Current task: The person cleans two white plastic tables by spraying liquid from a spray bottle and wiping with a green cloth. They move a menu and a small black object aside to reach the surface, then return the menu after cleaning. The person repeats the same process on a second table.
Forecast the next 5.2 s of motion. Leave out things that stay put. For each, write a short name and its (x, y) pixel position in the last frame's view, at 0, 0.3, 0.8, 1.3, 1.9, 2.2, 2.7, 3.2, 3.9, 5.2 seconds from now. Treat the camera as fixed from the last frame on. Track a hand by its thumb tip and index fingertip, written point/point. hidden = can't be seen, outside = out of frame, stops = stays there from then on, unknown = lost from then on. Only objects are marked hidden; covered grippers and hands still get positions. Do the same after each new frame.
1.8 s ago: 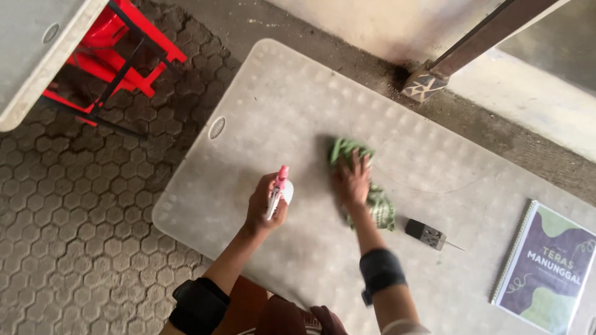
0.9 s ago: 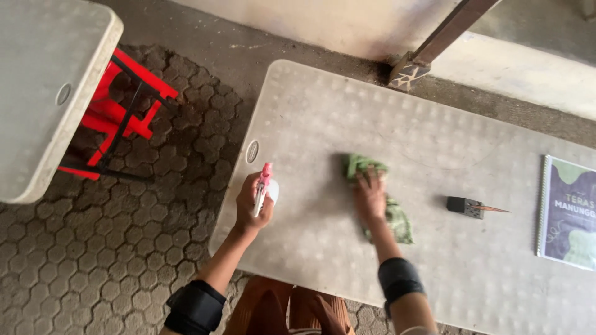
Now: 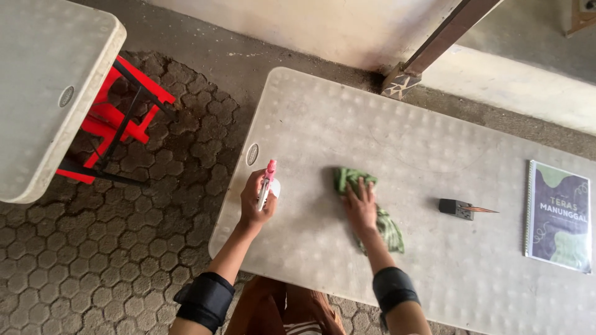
white spray bottle with pink nozzle: (269, 185) (269, 183) (269, 179) (270, 172) (271, 159) (273, 149) (274, 149) (277, 153) (280, 172) (45, 312)
green cloth: (367, 207) (326, 240) (396, 213) (337, 211) (382, 154) (342, 165) (366, 170) (348, 144) (338, 245) (248, 233)
left hand: (266, 187)/(267, 170) (266, 187)/(265, 168) (265, 182)/(264, 165) (265, 170)/(268, 157) (267, 161)/(267, 145) (269, 150)/(270, 134) (270, 149)/(270, 136) (275, 152)/(271, 138) (282, 173)/(275, 154) (29, 291)/(41, 269)
right hand: (344, 199)/(346, 182) (299, 252)/(291, 235) (376, 205)/(379, 190) (314, 221)/(307, 206) (359, 148)/(360, 134) (317, 173)/(314, 158) (347, 177)/(344, 161) (322, 150)/(318, 135) (314, 257)/(308, 239) (261, 203)/(243, 196)

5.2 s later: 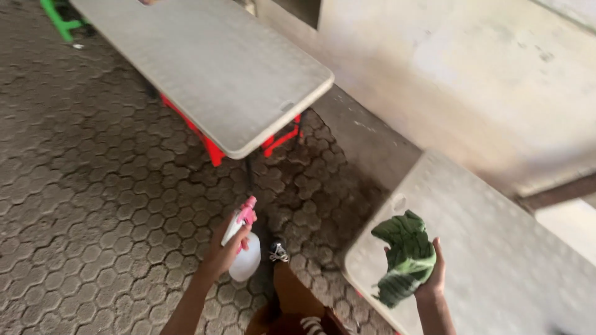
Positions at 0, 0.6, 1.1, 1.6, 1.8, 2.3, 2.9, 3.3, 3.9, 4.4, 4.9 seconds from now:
white spray bottle with pink nozzle: (243, 244) (204, 198) (182, 179) (152, 136) (140, 124) (150, 138) (164, 102) (200, 76) (213, 52) (228, 56) (230, 51)
green cloth: (405, 257) (360, 192) (334, 186) (292, 185) (277, 186) (267, 208) (269, 184) (266, 161) (253, 159) (299, 129) (233, 151)
left hand: (246, 222)/(248, 209) (207, 181)/(212, 179) (159, 157)/(179, 153) (149, 115)/(165, 110) (153, 97)/(174, 97) (194, 111)/(186, 133) (201, 71)/(206, 95) (213, 57)/(221, 76) (210, 39)/(222, 46) (228, 52)/(236, 50) (233, 50)/(237, 43)
right hand: (437, 237)/(408, 226) (376, 173)/(364, 172) (350, 167)/(338, 169) (313, 169)/(299, 169) (303, 174)/(290, 168) (289, 198)/(284, 194) (270, 176)/(280, 178) (254, 162)/(264, 145) (232, 161)/(229, 143) (285, 122)/(294, 114) (212, 152)/(218, 139)

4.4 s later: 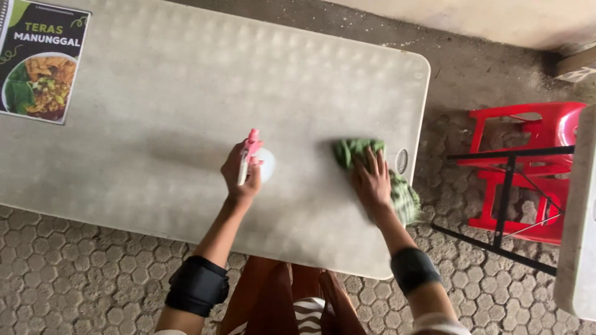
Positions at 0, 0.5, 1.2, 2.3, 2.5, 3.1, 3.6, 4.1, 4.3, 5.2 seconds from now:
white spray bottle with pink nozzle: (255, 159) (253, 150) (253, 149) (255, 141) (256, 134) (262, 127) (257, 121) (264, 119) (264, 120) (258, 119)
green cloth: (375, 177) (311, 239) (314, 189) (329, 203) (356, 212) (391, 119) (363, 183) (402, 96) (389, 118) (357, 87)
left hand: (254, 156)/(256, 138) (255, 145)/(253, 130) (258, 147)/(255, 130) (253, 142)/(256, 122) (251, 137)/(253, 115) (259, 128)/(259, 109) (255, 119)/(254, 105) (262, 121)/(256, 103) (261, 122)/(256, 104) (252, 123)/(249, 106)
right hand: (350, 174)/(354, 154) (290, 255)/(284, 235) (288, 194)/(294, 171) (307, 212)/(302, 190) (334, 217)/(328, 204) (375, 117)/(379, 101) (342, 183)/(346, 163) (384, 91)/(391, 78) (374, 119)/(366, 101) (335, 80)/(341, 58)

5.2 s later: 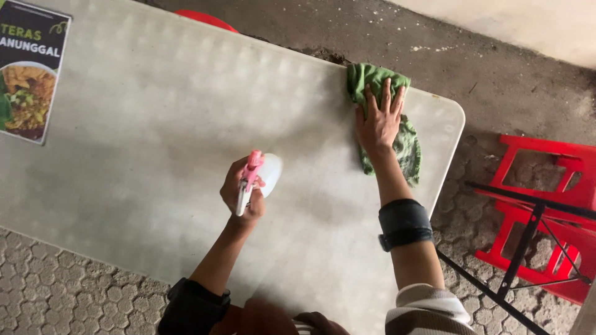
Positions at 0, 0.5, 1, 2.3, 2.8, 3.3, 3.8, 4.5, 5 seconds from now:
white spray bottle with pink nozzle: (259, 177) (258, 175) (264, 173) (262, 179) (261, 184) (259, 185) (258, 189) (243, 201) (248, 198)
green cloth: (384, 119) (348, 225) (423, 135) (337, 165) (418, 177) (339, 220) (411, 197) (374, 273) (356, 215)
left hand: (252, 182)/(250, 160) (256, 179)/(252, 155) (264, 180)/(255, 156) (258, 182)/(258, 160) (258, 189)/(255, 169) (256, 190)/(255, 167) (256, 195)/(254, 172) (241, 203)/(239, 183) (246, 199)/(245, 183)
right hand: (359, 107)/(368, 85) (334, 229)/(325, 210) (404, 127)/(399, 106) (311, 169)/(309, 146) (398, 164)/(405, 145) (314, 225)/(310, 204) (397, 185)/(400, 165) (355, 269)/(348, 241) (328, 219)/(326, 197)

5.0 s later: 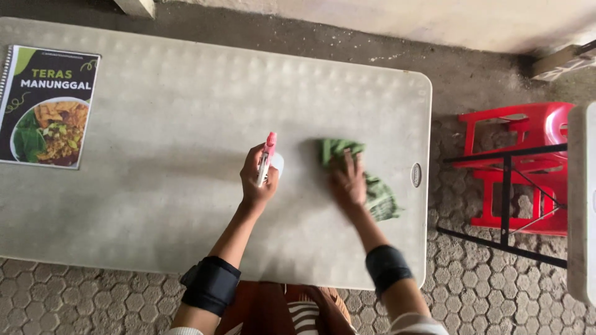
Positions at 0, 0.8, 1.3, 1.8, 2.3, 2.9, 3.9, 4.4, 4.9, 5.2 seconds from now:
white spray bottle with pink nozzle: (270, 160) (267, 158) (267, 159) (264, 156) (265, 164) (259, 165) (253, 167) (251, 166) stops
green cloth: (357, 177) (374, 190) (334, 262) (362, 197) (349, 264) (335, 203) (345, 217) (398, 222) (337, 236) (373, 231)
left hand: (268, 163)/(266, 146) (265, 160)/(262, 143) (264, 162)/(261, 145) (262, 160)/(259, 145) (261, 167)/(258, 151) (257, 168)/(254, 149) (248, 165)/(248, 154) (241, 167)/(246, 152) (242, 166)/(247, 158) (243, 162)/(242, 158)
right hand: (333, 186)/(328, 168) (351, 183)/(355, 164) (307, 270)/(301, 253) (335, 196)/(339, 179) (321, 263)/(320, 250) (309, 209)/(314, 185) (335, 227)/(319, 205) (383, 218)/(388, 199) (315, 250)/(305, 233) (358, 233)/(353, 218)

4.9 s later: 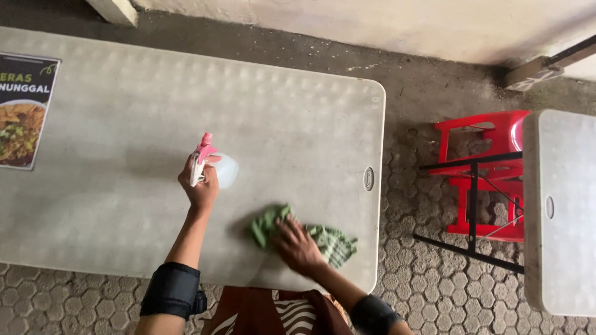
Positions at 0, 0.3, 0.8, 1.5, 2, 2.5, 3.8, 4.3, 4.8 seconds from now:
white spray bottle with pink nozzle: (212, 164) (207, 163) (205, 161) (203, 160) (200, 157) (196, 157) (204, 155) (204, 184) (162, 253)
green cloth: (302, 237) (338, 233) (308, 191) (348, 149) (316, 192) (358, 103) (284, 213) (347, 214) (259, 242)
left hand: (202, 164)/(207, 156) (202, 160)/(201, 155) (204, 162)/(204, 148) (198, 161)/(203, 149) (193, 161)/(199, 149) (189, 161)/(192, 145) (201, 156)/(204, 146) (202, 173)/(199, 165) (161, 240)/(170, 224)
right hand: (279, 252)/(270, 234) (324, 235)/(319, 220) (291, 201)/(278, 188) (334, 153)/(331, 138) (302, 204)/(287, 191) (341, 105)/(343, 89) (272, 229)/(258, 222) (327, 217)/(324, 196) (244, 257)/(226, 242)

